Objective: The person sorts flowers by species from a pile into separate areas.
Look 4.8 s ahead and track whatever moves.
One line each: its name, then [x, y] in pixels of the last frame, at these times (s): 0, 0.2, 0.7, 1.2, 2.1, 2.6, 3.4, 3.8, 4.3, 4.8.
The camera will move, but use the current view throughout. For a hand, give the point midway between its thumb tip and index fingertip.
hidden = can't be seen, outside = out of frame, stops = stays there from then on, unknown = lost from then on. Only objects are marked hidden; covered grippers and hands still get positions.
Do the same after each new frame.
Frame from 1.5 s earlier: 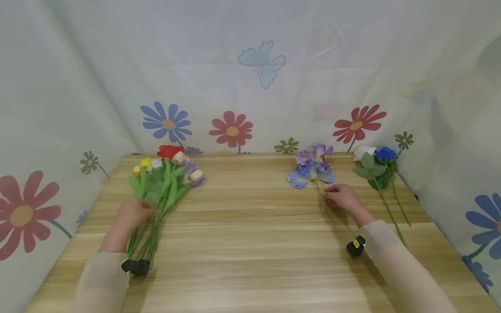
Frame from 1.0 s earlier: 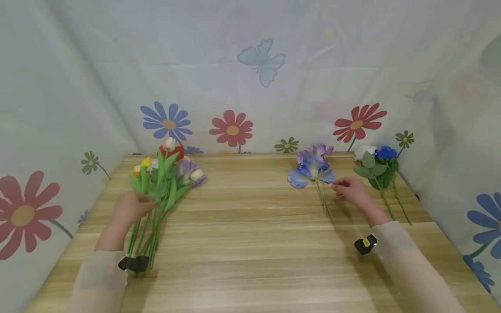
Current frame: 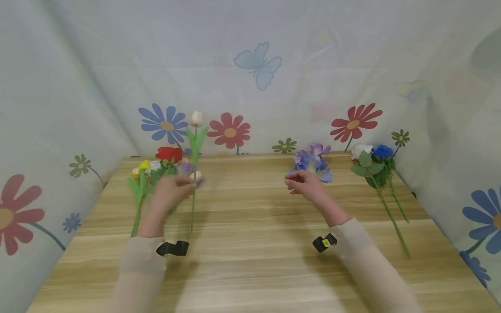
pale pink tulip: [195, 158] [207, 157] [226, 155] [239, 157] [241, 160] [244, 166] [244, 182] [238, 184] stops
cream white tulip: [196, 177] [196, 177] [196, 177] [196, 177] [196, 177] [196, 177] [196, 177] [196, 177] [173, 201] [172, 201]
left hand: [192, 183] [203, 181] [223, 179] [235, 180] [238, 182] [215, 182] [169, 199] [161, 207] [160, 213] [161, 212]
right hand: [280, 179] [266, 183] [247, 187] [238, 193] [238, 195] [243, 198] [241, 207] [237, 210] stops

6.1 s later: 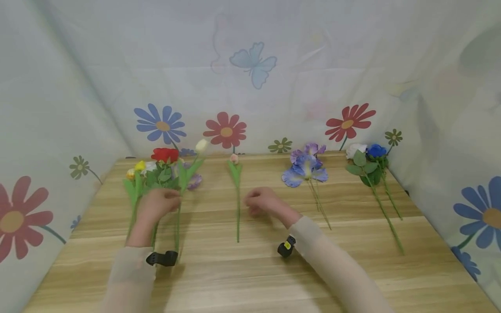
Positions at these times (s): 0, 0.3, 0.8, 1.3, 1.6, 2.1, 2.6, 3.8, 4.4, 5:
cream white tulip: [183, 188] [191, 185] [208, 182] [226, 182] [230, 181] [233, 180] [233, 182] [243, 187] stops
left hand: [178, 195] [187, 192] [204, 190] [220, 188] [224, 187] [227, 187] [226, 186] [158, 198] [157, 210] [154, 214]
right hand: [241, 201] [246, 196] [246, 202] [235, 206] [229, 207] [228, 208] [231, 205] [239, 203] stops

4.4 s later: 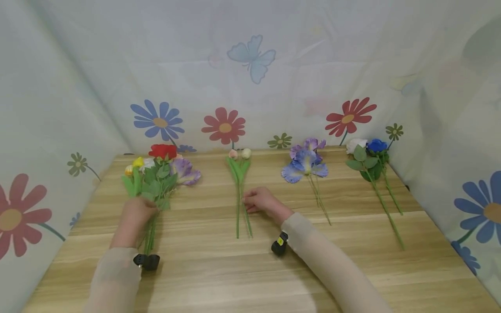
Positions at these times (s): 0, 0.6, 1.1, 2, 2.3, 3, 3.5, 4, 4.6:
red rose: [160, 178] [159, 176] [162, 171] [195, 154] [210, 152] [228, 152] [237, 153] [262, 154] [304, 157]
left hand: [156, 207] [152, 212] [153, 207] [197, 183] [210, 180] [225, 178] [226, 179] [192, 191] [154, 208]
right hand: [238, 199] [237, 201] [240, 198] [239, 199] [234, 199] [226, 198] [238, 197] [263, 195] [305, 197]

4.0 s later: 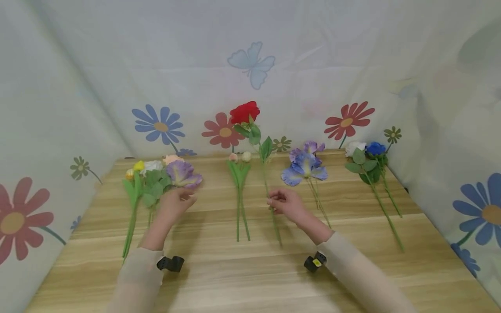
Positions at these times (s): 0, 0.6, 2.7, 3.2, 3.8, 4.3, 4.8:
red rose: [261, 156] [304, 160] hidden hidden [381, 174] stops
purple iris: [183, 177] [183, 177] [182, 163] [183, 156] [183, 143] [198, 132] [215, 127]
left hand: [193, 194] [155, 211] [156, 208] [159, 204] [167, 196] [185, 187] [204, 183]
right hand: [263, 197] [304, 199] unknown

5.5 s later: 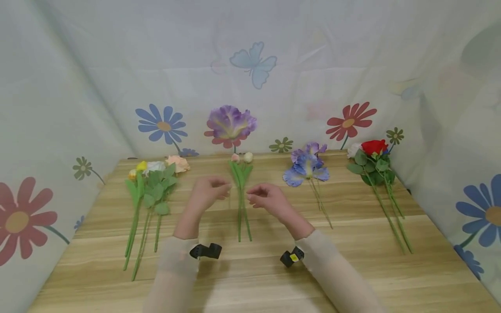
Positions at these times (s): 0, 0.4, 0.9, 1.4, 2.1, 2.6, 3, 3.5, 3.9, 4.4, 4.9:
purple iris: [231, 126] [239, 125] [239, 126] [274, 123] [308, 126] [308, 137] [306, 142] [304, 144] stops
white rose with leaves: [154, 190] [154, 190] [154, 190] [154, 190] [154, 190] [154, 190] [154, 190] [155, 186] [153, 186] [149, 180] [164, 163]
left hand: [226, 183] [233, 184] [237, 184] [209, 188] [161, 202] [147, 212] [144, 217] [142, 223] [141, 220] [140, 211] [158, 197]
right hand: [243, 194] [235, 198] [239, 196] [273, 187] [306, 183] [309, 189] [310, 192] [310, 192] [310, 192] [311, 183] [296, 179]

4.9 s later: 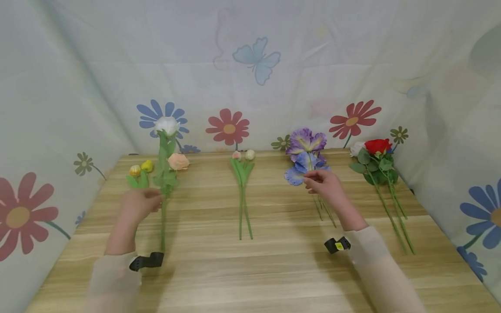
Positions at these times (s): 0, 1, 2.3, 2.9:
white rose with leaves: [164, 162] [215, 148] [236, 145] [282, 142]
left hand: [159, 194] [213, 180] [233, 178] [193, 186]
right hand: [298, 177] [249, 190] [237, 195] [285, 191]

